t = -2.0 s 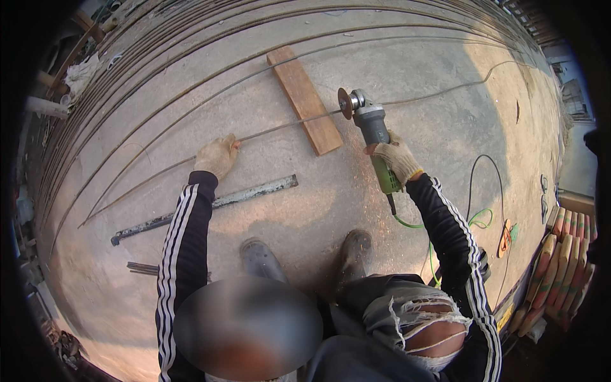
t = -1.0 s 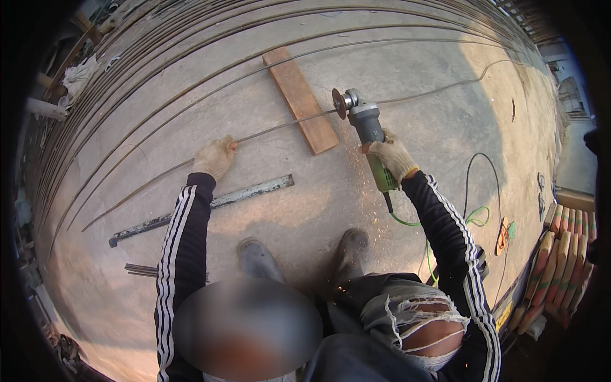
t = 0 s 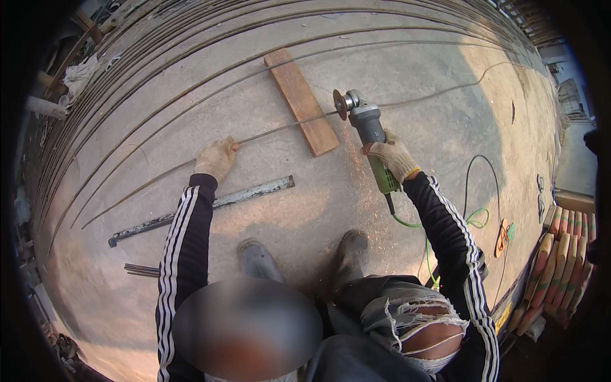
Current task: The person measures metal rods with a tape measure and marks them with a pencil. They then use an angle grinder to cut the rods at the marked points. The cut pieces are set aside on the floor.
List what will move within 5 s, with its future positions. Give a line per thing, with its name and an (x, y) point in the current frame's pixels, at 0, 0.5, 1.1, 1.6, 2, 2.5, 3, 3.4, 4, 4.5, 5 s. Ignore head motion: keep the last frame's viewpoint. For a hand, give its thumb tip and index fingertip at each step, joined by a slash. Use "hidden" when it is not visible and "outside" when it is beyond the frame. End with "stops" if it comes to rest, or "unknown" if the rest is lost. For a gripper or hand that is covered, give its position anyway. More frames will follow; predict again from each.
green and grey angle grinder: (370, 135) (372, 138) (401, 140) (458, 168) (458, 180) (452, 191) (447, 190) (439, 187) (421, 162) (403, 147) (370, 106)
thin metal rod: (261, 136) (259, 136) (251, 138) (237, 84) (223, 65) (220, 181) (203, 226) stops
thin metal rod: (216, 94) (216, 94) (216, 94) (216, 94) (216, 94) (216, 94) (216, 94) (230, 88) (224, 117) (228, 130) (228, 125)
left hand: (235, 146)/(228, 146) (235, 147)/(228, 145) (236, 149)/(226, 149) (226, 99)/(213, 102) (207, 86)/(196, 87) (249, 185)/(239, 181) (191, 189)/(188, 183) (241, 87)/(232, 85) (225, 116)/(214, 122) (231, 130)/(219, 136) (229, 125)/(220, 129)
right hand: (365, 152)/(372, 143) (366, 155)/(373, 147) (391, 155)/(399, 149) (445, 171)/(448, 172) (446, 186)/(446, 187) (441, 196)/(442, 197) (438, 195)/(441, 196) (429, 193)/(434, 194) (409, 174)/(419, 172) (391, 161)/(403, 156) (361, 120)/(371, 113)

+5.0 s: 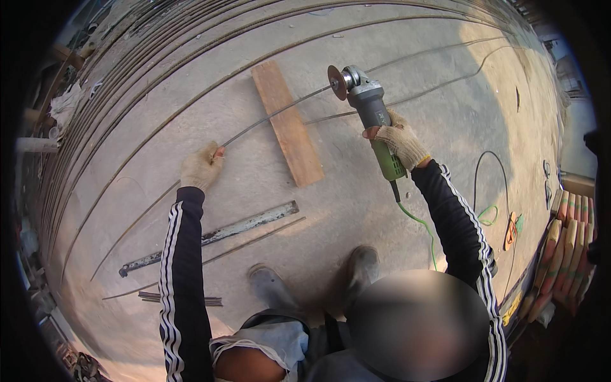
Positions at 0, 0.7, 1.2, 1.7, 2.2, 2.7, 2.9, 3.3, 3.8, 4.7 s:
green and grey angle grinder: (373, 117) (363, 113) (363, 112) (363, 111) stops
right hand: (365, 136)/(375, 124) (353, 127)/(364, 116) (353, 127)/(366, 116) (354, 127)/(366, 116) (357, 130)/(367, 115) (357, 124)/(366, 113) (358, 125)/(363, 112) (359, 127)/(368, 112) stops

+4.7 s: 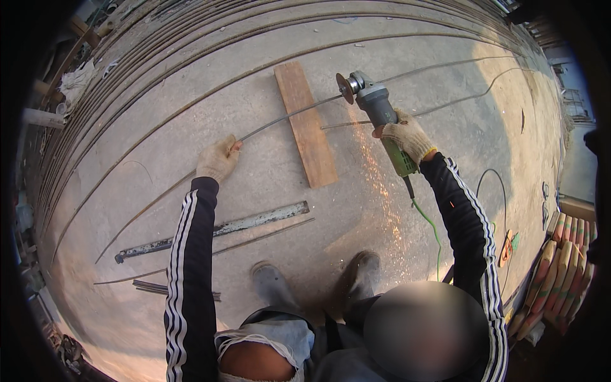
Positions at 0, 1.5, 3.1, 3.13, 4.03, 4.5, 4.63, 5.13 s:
green and grey angle grinder: (383, 118) (459, 210) (441, 211) (440, 210) (428, 202) (402, 160) (390, 145) (369, 125)
thin metal rod: (238, 142) (225, 148) (179, 185) (180, 184) (230, 135) (254, 124) stops
left hand: (238, 147)/(232, 141) (342, 134)/(336, 129) (158, 198)/(155, 188) (157, 202)/(155, 193) (205, 158)/(201, 153) (253, 129)/(245, 131) (252, 127)/(245, 128) (239, 136)/(233, 135)
right hand: (376, 137)/(384, 124) (449, 219)/(452, 217) (434, 217)/(431, 219) (433, 218)/(431, 219) (418, 215)/(421, 210) (393, 176)/(398, 166) (381, 161)/(387, 150) (362, 141)/(368, 132)

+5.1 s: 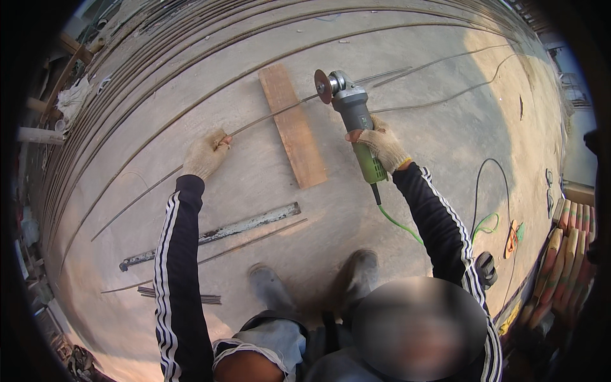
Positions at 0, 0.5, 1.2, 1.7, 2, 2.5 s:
green and grey angle grinder: (356, 122) (351, 122) (345, 121) stops
left hand: (228, 142)/(224, 141) (230, 146)/(227, 139) (232, 140)/(229, 136) (232, 139)/(227, 127) (231, 136)/(228, 126) (234, 133)/(231, 131)
right hand: (350, 138)/(356, 129) (347, 139)/(352, 126) (338, 138)/(348, 125) stops

